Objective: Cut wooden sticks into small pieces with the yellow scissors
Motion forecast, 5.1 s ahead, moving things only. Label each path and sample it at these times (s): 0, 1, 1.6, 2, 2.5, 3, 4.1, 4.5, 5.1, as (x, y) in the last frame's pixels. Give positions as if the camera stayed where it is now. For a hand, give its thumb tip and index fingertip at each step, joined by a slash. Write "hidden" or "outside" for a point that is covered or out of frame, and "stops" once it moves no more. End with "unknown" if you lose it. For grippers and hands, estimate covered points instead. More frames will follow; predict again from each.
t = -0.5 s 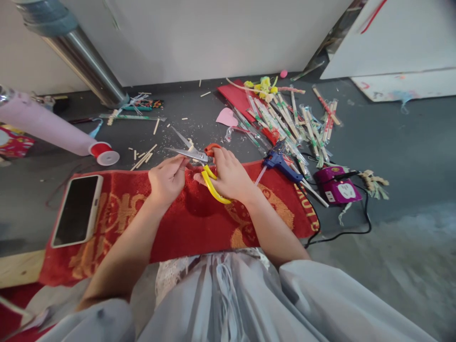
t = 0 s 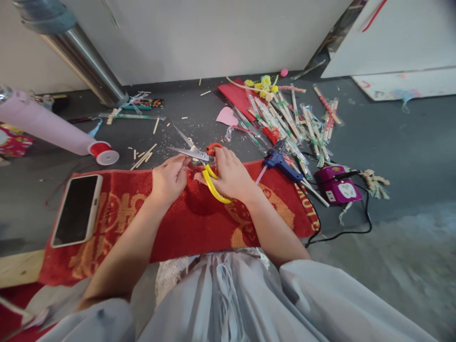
scissors with yellow and red handles: (207, 162) (205, 165) (207, 164) (205, 164) (219, 150) (206, 154) (206, 153) (206, 153) (209, 150)
long wooden stick: (177, 167) (176, 169) (176, 170) (174, 169) (162, 150) (136, 163) (134, 157) (132, 157) (142, 153)
left hand: (183, 162)/(191, 164) (187, 161)/(190, 160) (186, 162)/(184, 175) (185, 160)/(187, 171) (212, 187)/(198, 167) (233, 209)/(202, 151) (232, 204)/(200, 150) (232, 203)/(200, 151) (221, 199)/(202, 154)
right hand: (192, 174)/(207, 155) (198, 173)/(204, 160) (193, 178)/(205, 156) (198, 172)/(205, 159) (204, 155)/(208, 158) (181, 184)/(196, 177) (191, 168)/(185, 163) (210, 173)/(188, 170) (190, 164)/(200, 162)

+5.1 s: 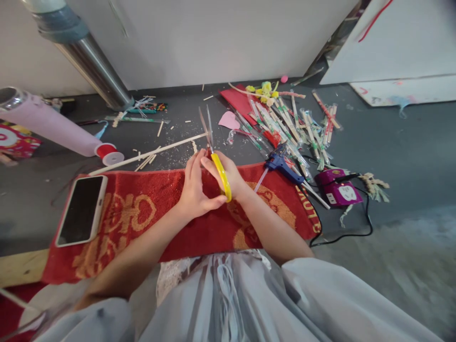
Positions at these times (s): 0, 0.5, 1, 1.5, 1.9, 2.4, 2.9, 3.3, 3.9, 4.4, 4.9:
scissors with yellow and red handles: (212, 152) (213, 159) (213, 159) (210, 158) (212, 160) (215, 160) (215, 160) (214, 159) (218, 158) (217, 159) (212, 162)
long wooden stick: (148, 154) (172, 167) (168, 166) (164, 163) (160, 161) (156, 162) (168, 162) (176, 165) (152, 173) (149, 172) (169, 169)
left hand: (224, 199)/(206, 155) (192, 161)/(194, 147) (183, 159)/(191, 150) (180, 158)/(188, 150) (179, 157)/(188, 153) (176, 154)/(181, 153) (179, 154)/(183, 149) (188, 156)/(189, 154) (182, 158)/(178, 165) (182, 157)/(174, 167) (187, 157)/(188, 157)
right hand: (194, 165)/(203, 164) (205, 165)/(216, 167) (206, 167)/(215, 169) (200, 165)/(215, 170) (201, 168)/(219, 173) (205, 167)/(224, 172) (206, 168)/(220, 158) (206, 166)/(221, 153) (212, 163)/(226, 155) (210, 166)/(224, 157) (204, 171)/(217, 158)

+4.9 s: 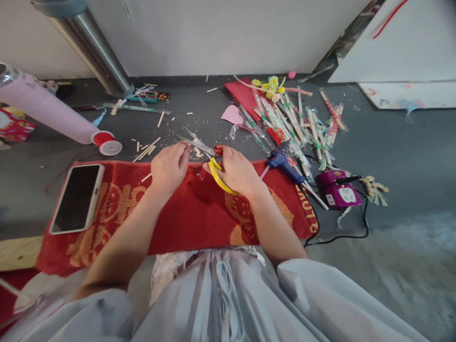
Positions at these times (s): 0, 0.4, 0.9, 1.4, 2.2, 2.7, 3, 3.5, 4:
scissors with yellow and red handles: (212, 157) (211, 158) (210, 158) (222, 142) (206, 148) (211, 148) (213, 151) (211, 157) (212, 158)
long wooden stick: (168, 161) (173, 165) (174, 165) (167, 134) (142, 147) (166, 148) (172, 154) (176, 159) (178, 160)
left hand: (187, 149)/(188, 149) (190, 151)/(192, 151) (190, 151)/(192, 152) (215, 176)/(205, 162) (229, 198)/(205, 147) (206, 172)/(198, 149) (190, 157)/(186, 143) (187, 152)/(185, 153) (188, 154)/(188, 154)
right hand: (204, 165)/(218, 152) (201, 165)/(214, 155) (198, 165)/(212, 157) (208, 145)/(216, 162) (190, 154)/(201, 168) (196, 154)/(210, 158) (201, 155)/(214, 153) (198, 165)/(211, 154) (198, 165)/(210, 155)

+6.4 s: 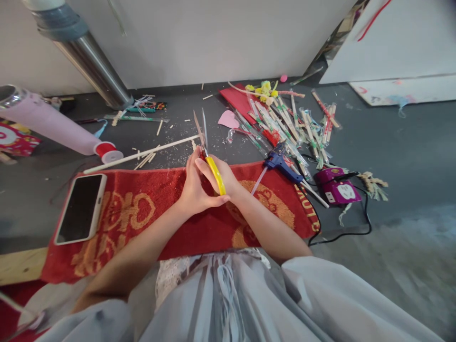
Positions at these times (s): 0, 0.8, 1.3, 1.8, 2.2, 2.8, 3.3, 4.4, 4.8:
scissors with yellow and red handles: (207, 153) (213, 158) (214, 159) (214, 160) (217, 154) (208, 157) (206, 155) (214, 157) (210, 161)
long wooden stick: (142, 154) (175, 167) (177, 168) (178, 167) (172, 154) (141, 160) (138, 158) (178, 163) (181, 168)
left hand: (229, 202)/(202, 151) (185, 160)/(191, 149) (185, 164)/(194, 154) (186, 163)/(193, 150) (203, 176)/(204, 162) (229, 209)/(204, 152) (234, 203)/(204, 150) (191, 164)/(192, 148) (189, 162)/(195, 161)
right hand: (193, 160)/(199, 169) (200, 167)/(211, 155) (200, 170)/(213, 154) (201, 167)/(211, 158) (202, 158)/(214, 163) (178, 172)/(187, 163) (191, 162)/(192, 170) (204, 161)/(214, 152) (197, 171)/(210, 157)

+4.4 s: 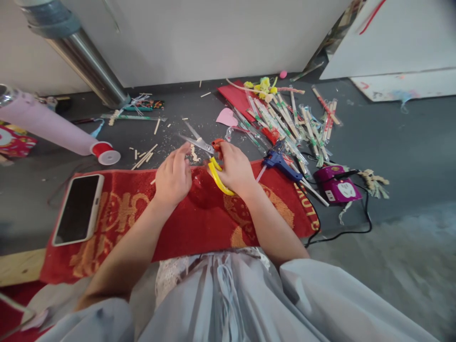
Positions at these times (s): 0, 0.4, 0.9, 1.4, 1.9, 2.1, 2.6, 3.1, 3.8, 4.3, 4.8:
left hand: (188, 164)/(189, 147) (186, 162)/(192, 160) (186, 161)/(193, 160) (185, 161)/(189, 149) (186, 160)/(188, 153) (186, 159)/(188, 151) (185, 159)/(190, 153) (185, 160)/(191, 154) (183, 160)/(189, 159) stops
right hand: (201, 160)/(212, 151) (194, 171)/(208, 156) (193, 173)/(208, 157) (196, 169)/(208, 155) (193, 173)/(207, 154) (193, 173)/(206, 155) (194, 173)/(208, 155) (196, 169)/(208, 157) (192, 171)/(207, 158) stops

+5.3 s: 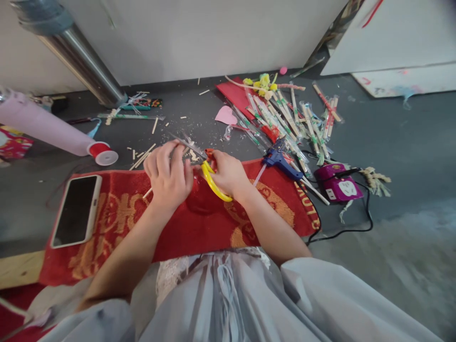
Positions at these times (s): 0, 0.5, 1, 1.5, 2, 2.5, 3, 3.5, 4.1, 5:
scissors with yellow and red handles: (204, 161) (204, 152) (197, 152) (199, 152) (196, 152) (195, 152) (203, 149) (199, 153) (202, 155) (202, 156)
long wooden stick: (169, 171) (147, 163) (135, 149) (138, 142) (135, 144) (134, 146) (163, 153) (172, 158) stops
left hand: (189, 164)/(186, 153) (227, 201)/(197, 152) (217, 198)/(200, 143) (209, 201)/(205, 144) (206, 201)/(203, 149) (203, 203)/(199, 148) (183, 163)/(185, 153) (178, 154)/(183, 159) (179, 152)/(186, 159) (174, 157)/(182, 151)
right hand: (195, 167)/(206, 161) (191, 164)/(199, 162) (181, 176)/(191, 165) (185, 179)/(194, 175) (183, 178)/(193, 177) (183, 178)/(192, 176) (200, 168)/(209, 158) (198, 169)/(203, 154) (201, 178)/(204, 149) (203, 175)/(204, 152)

